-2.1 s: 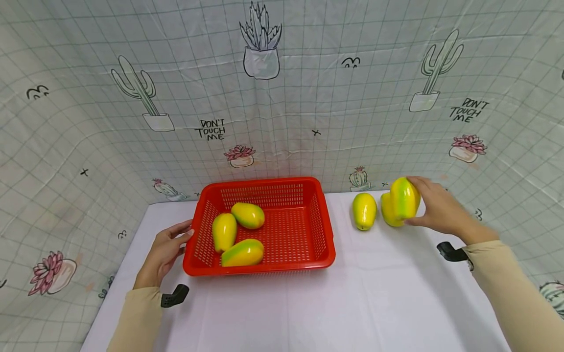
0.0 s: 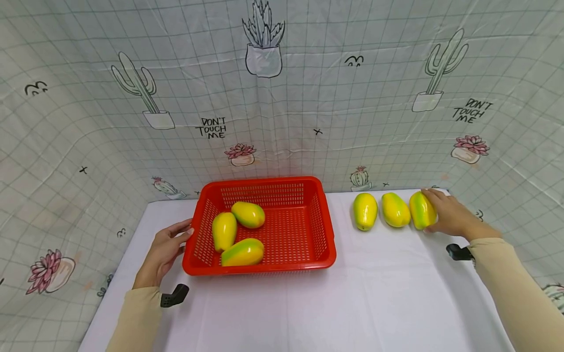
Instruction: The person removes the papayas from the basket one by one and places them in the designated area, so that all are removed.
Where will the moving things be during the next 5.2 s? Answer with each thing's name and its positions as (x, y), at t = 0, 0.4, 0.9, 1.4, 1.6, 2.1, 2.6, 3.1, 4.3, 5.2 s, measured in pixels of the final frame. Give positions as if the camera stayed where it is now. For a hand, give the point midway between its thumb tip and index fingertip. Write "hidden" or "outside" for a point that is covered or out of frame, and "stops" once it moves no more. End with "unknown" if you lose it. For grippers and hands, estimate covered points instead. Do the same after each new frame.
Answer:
right hand: (423, 210) (423, 212) (422, 212) (422, 212) (422, 209) (411, 198) (386, 192) (354, 197) (283, 229) (253, 241)

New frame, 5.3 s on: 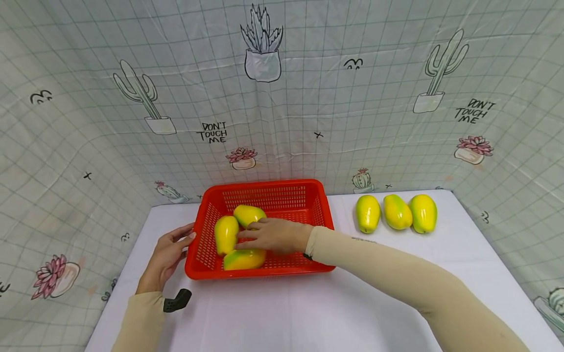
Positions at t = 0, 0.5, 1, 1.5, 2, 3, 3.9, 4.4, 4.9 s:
yellow-green papaya: (245, 258) (244, 260) (251, 258) (261, 255) (269, 252) (309, 211) (358, 221) (368, 233) (374, 243)
right hand: (253, 246) (249, 260) (256, 257) (263, 254) (270, 252) (307, 215) (356, 221) (366, 233) (372, 242)

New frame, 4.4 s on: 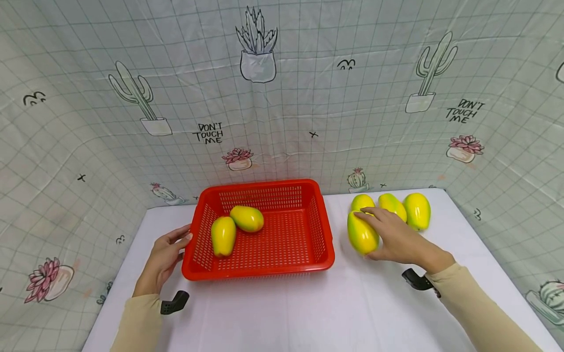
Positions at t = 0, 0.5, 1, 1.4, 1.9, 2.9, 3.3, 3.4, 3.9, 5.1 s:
yellow-green papaya: (363, 232) (370, 242) (373, 246) (373, 249) (374, 249) (378, 245) stops
right hand: (361, 232) (367, 241) (370, 246) (370, 249) (369, 249) (358, 236) (344, 227) (340, 225) (317, 216) (272, 216)

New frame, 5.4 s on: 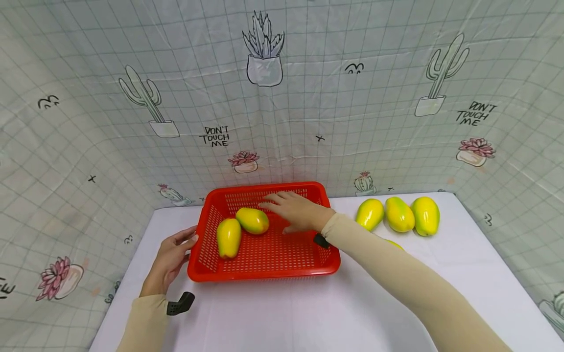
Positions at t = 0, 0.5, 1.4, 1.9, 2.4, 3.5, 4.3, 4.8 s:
yellow-green papaya: (253, 221) (253, 221) (252, 220) (255, 223) (259, 226) (276, 217) (307, 200) (334, 198)
right hand: (272, 219) (262, 219) (255, 219) (258, 223) (260, 227) (276, 220) (307, 203) (333, 201)

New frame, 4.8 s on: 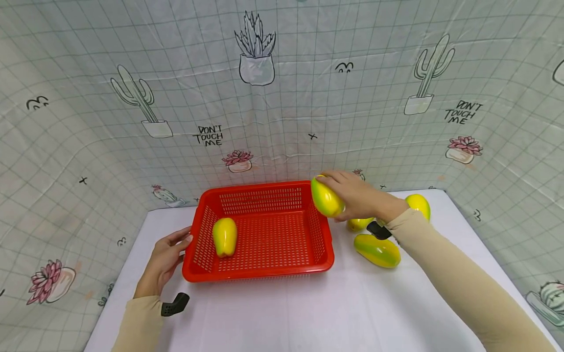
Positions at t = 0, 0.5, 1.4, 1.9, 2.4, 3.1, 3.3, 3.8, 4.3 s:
yellow-green papaya: (327, 197) (350, 199) (391, 212) (408, 224) (409, 237) (409, 245) (409, 248) (406, 252) (403, 252)
right hand: (326, 199) (349, 200) (390, 215) (408, 226) (411, 238) (409, 248) (409, 250) (405, 254) (401, 254)

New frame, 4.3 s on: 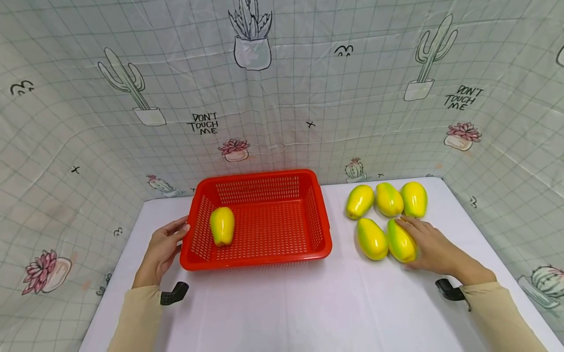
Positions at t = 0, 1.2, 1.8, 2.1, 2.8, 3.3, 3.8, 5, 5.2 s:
right hand: (398, 242) (397, 233) (355, 206) (329, 201) (275, 204) (254, 209) (239, 215) (223, 225) (222, 226)

